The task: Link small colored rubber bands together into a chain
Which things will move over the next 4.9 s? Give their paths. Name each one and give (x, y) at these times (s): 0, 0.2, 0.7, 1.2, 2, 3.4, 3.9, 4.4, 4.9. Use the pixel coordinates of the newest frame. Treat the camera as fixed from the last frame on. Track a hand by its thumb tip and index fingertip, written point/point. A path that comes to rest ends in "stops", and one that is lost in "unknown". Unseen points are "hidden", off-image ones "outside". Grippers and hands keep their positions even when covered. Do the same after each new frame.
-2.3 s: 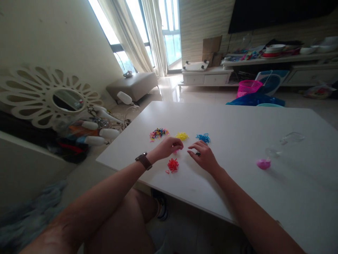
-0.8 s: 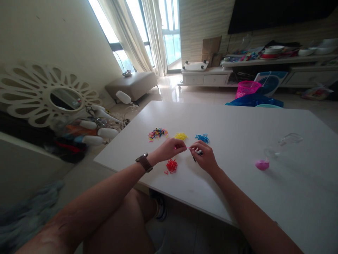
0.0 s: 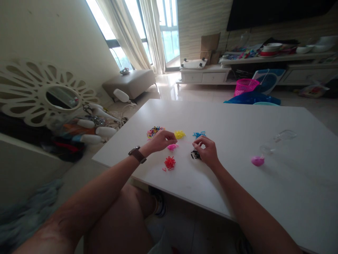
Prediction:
pink rubber band: (185, 143) (186, 146) (187, 140) (188, 146) hidden (180, 147) (185, 147) stops
left hand: (177, 142)/(176, 144) (182, 147)/(180, 149) (173, 142)/(173, 143) (186, 148)/(187, 147) (172, 145)/(174, 145) (176, 145)/(177, 148) (181, 147)/(182, 147) (183, 149)/(182, 150) (183, 148)/(183, 151)
right hand: (194, 143)/(194, 147) (191, 146)/(191, 150) (200, 140)/(200, 143) (191, 146)/(191, 149) (194, 147)/(191, 147) (186, 150)/(186, 149) (188, 149)/(187, 151) (189, 149)/(188, 151) (185, 151)/(185, 150)

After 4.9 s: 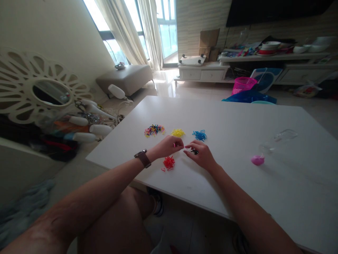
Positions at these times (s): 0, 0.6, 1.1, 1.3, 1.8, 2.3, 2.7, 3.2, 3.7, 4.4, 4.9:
pink rubber band: (184, 147) (184, 142) (189, 143) (185, 147) (185, 145) (185, 147) (186, 147) (186, 147) (187, 144) (175, 146) hidden
left hand: (183, 148)/(183, 150) (176, 142)/(176, 144) (180, 146)/(179, 145) (185, 151)/(184, 147) (182, 145)/(180, 148) (184, 147)/(182, 149) (186, 147)/(185, 149) (185, 147)/(184, 149) (185, 145)/(185, 147) (174, 146)/(175, 148) (152, 131)/(151, 130)
right hand: (185, 151)/(185, 149) (191, 144)/(191, 148) (192, 144)/(192, 148) (189, 147)/(188, 150) (189, 147)/(189, 151) (189, 148)/(189, 150) (188, 148)/(187, 150) (188, 148)/(187, 151) (190, 146)/(190, 150) stops

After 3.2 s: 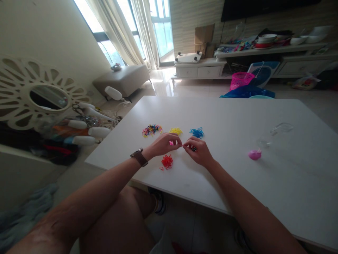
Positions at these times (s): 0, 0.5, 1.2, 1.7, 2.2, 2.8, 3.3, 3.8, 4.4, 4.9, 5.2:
pink rubber band: (183, 145) (184, 142) (172, 145) hidden hidden hidden hidden hidden hidden hidden hidden
yellow rubber band: hidden hidden hidden hidden hidden hidden hidden hidden (173, 146) (177, 146) (181, 145)
left hand: (181, 145)/(181, 148) (182, 143)/(181, 146) (171, 145)/(172, 146) (150, 131)/(148, 130) (149, 138)/(152, 136) (150, 140)/(152, 137) (151, 140)/(152, 137) (150, 140)/(152, 139) (173, 148)/(177, 146) (176, 146)/(178, 144) (180, 147)/(180, 147)
right hand: (185, 146)/(184, 149) (187, 144)/(187, 148) (189, 141)/(189, 144) (188, 143)/(188, 145) (186, 144)/(186, 147) (186, 145)/(185, 147) (186, 145)/(185, 148) (186, 146)/(185, 148) (184, 146)/(182, 145) (184, 146)/(182, 148) (184, 146)/(182, 148)

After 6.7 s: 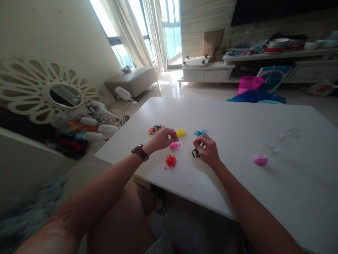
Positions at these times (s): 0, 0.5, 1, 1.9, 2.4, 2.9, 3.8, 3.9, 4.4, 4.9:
left hand: (178, 140)/(178, 143) (181, 143)/(180, 145) (183, 143)/(184, 144) (165, 127)/(166, 126) (158, 137)/(161, 135) (158, 136)/(159, 134) stops

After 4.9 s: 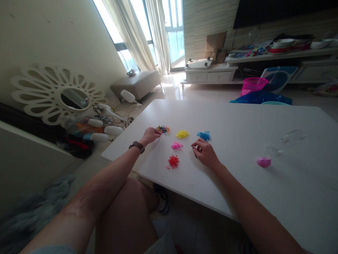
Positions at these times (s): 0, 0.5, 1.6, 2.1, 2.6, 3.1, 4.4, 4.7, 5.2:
red rubber band: hidden hidden (167, 140) (186, 147) (187, 147) (187, 148) (186, 142) (182, 148) (170, 157)
left hand: (160, 135)/(161, 135) (164, 137)/(163, 137) (167, 140)/(167, 138) (185, 151)/(186, 147) (180, 146)/(183, 143) (181, 144)/(183, 148) (181, 143)/(179, 144) (182, 150)/(181, 151) (169, 159)/(171, 157)

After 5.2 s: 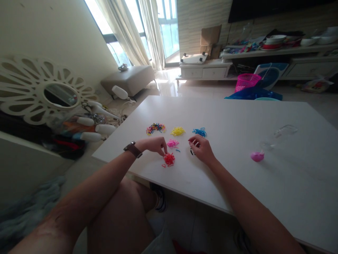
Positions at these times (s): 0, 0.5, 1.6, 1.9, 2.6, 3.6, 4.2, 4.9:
blue rubber band: (177, 150) (178, 150) (201, 134) hidden hidden hidden hidden hidden
left hand: (165, 157)/(167, 154) (175, 150)/(176, 151) (180, 134)/(184, 139) (178, 132)/(185, 137) (181, 135)/(183, 137) (172, 139)/(171, 139) (152, 129)/(151, 128) (149, 135)/(148, 135)
right hand: (190, 142)/(189, 143) (191, 142)/(189, 143) (200, 135)/(199, 136) (194, 137)/(193, 136) (188, 142)/(189, 144) (188, 143)/(187, 142) stops

